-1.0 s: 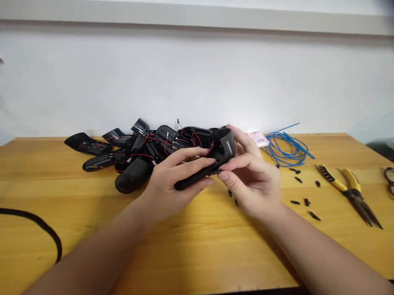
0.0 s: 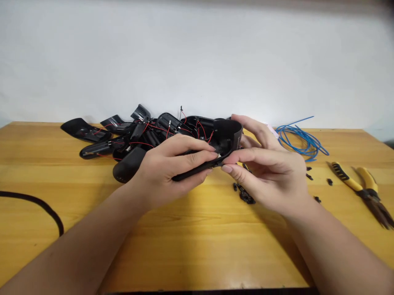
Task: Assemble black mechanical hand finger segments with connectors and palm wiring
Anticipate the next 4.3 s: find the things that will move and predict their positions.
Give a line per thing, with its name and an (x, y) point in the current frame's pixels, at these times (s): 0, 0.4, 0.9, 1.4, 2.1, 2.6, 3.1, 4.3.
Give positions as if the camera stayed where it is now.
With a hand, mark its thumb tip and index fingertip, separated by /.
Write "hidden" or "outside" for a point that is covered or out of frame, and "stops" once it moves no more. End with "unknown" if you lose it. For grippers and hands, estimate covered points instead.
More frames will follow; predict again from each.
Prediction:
black curved plastic shell with red wires: (217, 152) (215, 154) (216, 153) (226, 155) (223, 164) (225, 167) (233, 171) (225, 169)
left hand: (209, 170)/(224, 162) (208, 173)/(219, 161) (213, 178)/(223, 170) (212, 181)/(221, 176) (208, 184)/(220, 154) (211, 192)/(215, 160) (216, 203)/(239, 154) (228, 215)/(226, 157)
right hand: (227, 168)/(223, 167) (223, 168)/(220, 167) (220, 168)/(221, 166) (222, 183)/(237, 123) (217, 187)/(234, 131) (213, 193)/(235, 136) unknown

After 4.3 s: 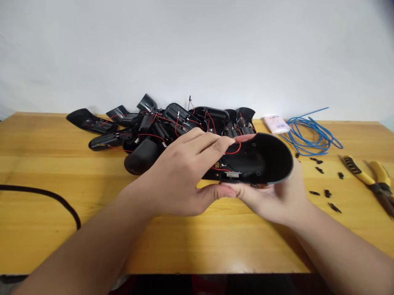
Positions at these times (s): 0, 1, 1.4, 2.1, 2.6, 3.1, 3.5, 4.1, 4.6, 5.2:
black curved plastic shell with red wires: (243, 162) (234, 159) (234, 157) hidden hidden hidden hidden hidden hidden hidden
black curved plastic shell with red wires: hidden hidden hidden (214, 143) (214, 143) (217, 138) (207, 168) (214, 172) (206, 165) (225, 164)
small black plastic connector: hidden hidden hidden hidden hidden hidden hidden hidden (231, 160) (268, 159)
left hand: (246, 207)/(244, 150) (229, 204)/(238, 143) (229, 192)/(237, 141) (231, 194)/(245, 116) (215, 166)/(221, 136) (207, 133)/(208, 123) (203, 120)/(201, 141) (226, 143)/(216, 148) (212, 139)/(199, 140) (195, 114)/(204, 149)

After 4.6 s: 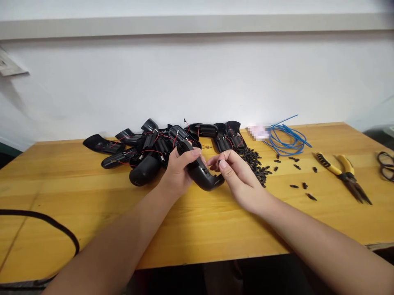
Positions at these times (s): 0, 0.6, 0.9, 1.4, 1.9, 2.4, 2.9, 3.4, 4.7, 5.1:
black curved plastic shell with red wires: (199, 170) (212, 167) (197, 197) (197, 207) (200, 197) (199, 190) (204, 184) (202, 185) (211, 170) (210, 166)
small black plastic connector: (217, 164) (242, 161) hidden hidden hidden hidden (218, 174) (222, 175) (227, 164) (225, 162)
left hand: (202, 150)/(193, 152) (188, 134)/(197, 158) (217, 188)/(211, 186) (215, 210)/(214, 205) (215, 193)/(217, 196) (215, 181)/(213, 196) (216, 172)/(218, 179) (215, 174)/(218, 183) (222, 171)/(214, 160) (222, 170)/(211, 159)
right hand: (219, 164)/(219, 170) (239, 162)/(240, 160) (224, 186)/(225, 186) (219, 194)/(221, 192) (222, 186)/(216, 187) (217, 190)/(213, 188) (223, 177)/(220, 177) (224, 177)/(218, 174) (225, 166)/(225, 160) (225, 165)/(224, 165)

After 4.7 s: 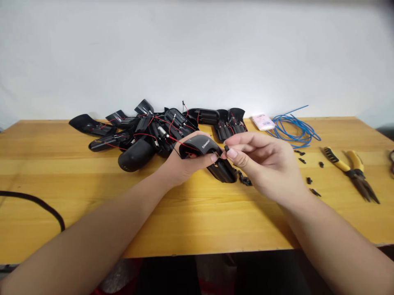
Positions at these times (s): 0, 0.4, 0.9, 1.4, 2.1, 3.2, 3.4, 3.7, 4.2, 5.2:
black curved plastic shell with red wires: (208, 156) (207, 151) (208, 153) (208, 153) (207, 160) (203, 158) (203, 157) (205, 159) (205, 160) (212, 144)
small black plastic connector: (227, 148) (224, 147) (224, 151) (223, 151) (222, 155) hidden hidden hidden hidden hidden
left hand: (221, 158)/(212, 145) (220, 157)/(208, 143) (221, 161)/(211, 147) (220, 158)/(211, 144) (218, 157)/(214, 150) (215, 155)/(210, 147) (215, 153)/(209, 144) (214, 149)/(208, 139) (215, 152)/(213, 148) (233, 170)/(208, 151)
right hand: (224, 151)/(225, 144) (225, 150)/(223, 151) (226, 153)/(224, 154) (224, 153)/(220, 157) (222, 154)/(223, 165) (216, 152)/(199, 145) (214, 152)/(200, 146) (217, 153)/(203, 148) (217, 158)/(199, 151) (221, 158)/(210, 145)

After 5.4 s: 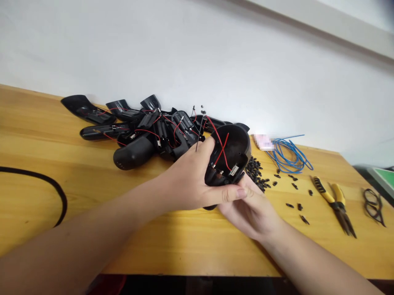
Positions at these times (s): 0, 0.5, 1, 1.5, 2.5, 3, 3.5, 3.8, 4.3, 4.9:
black curved plastic shell with red wires: (228, 160) (217, 161) (219, 170) (225, 164) (222, 168) (221, 172) (222, 172) (226, 174) (231, 171) (235, 171)
left hand: (244, 193)/(221, 164) (222, 190)/(212, 173) (215, 193)/(213, 179) (219, 181)/(226, 158) (215, 185)/(218, 175) (218, 196)/(226, 181) (215, 196)/(230, 174) (213, 193)/(241, 171) (215, 183)/(234, 156) (220, 187)/(241, 160)
right hand: (236, 180)/(221, 151) (235, 181)/(216, 162) (222, 192)/(228, 146) (225, 183)/(238, 142) (221, 192)/(238, 145) (221, 198)/(230, 155) (220, 201)/(232, 153) (220, 200)/(239, 156) (222, 193)/(252, 158) (223, 194)/(255, 159)

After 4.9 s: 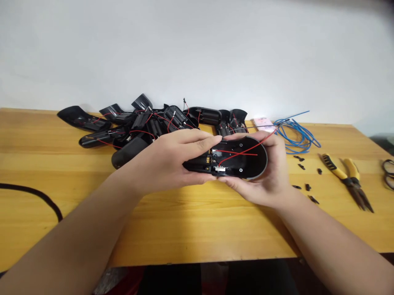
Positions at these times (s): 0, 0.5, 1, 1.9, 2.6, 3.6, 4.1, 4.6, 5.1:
black curved plastic shell with red wires: (227, 159) (229, 153) (232, 155) (226, 157) (227, 159) (235, 172) (242, 178) (229, 168) (234, 172)
left hand: (214, 176)/(231, 146) (216, 177)/(228, 150) (219, 185)/(228, 154) (223, 198)/(227, 139) (227, 198)/(224, 144) (227, 214)/(240, 155) (229, 218)/(242, 155) (227, 194)/(232, 148) (227, 197)/(235, 153)
right hand: (219, 183)/(245, 143) (218, 178)/(246, 131) (221, 182)/(256, 131) (214, 193)/(234, 133) (210, 184)/(233, 140) (210, 202)/(242, 151) (217, 202)/(244, 158) (232, 213)/(242, 142) (229, 208)/(248, 149)

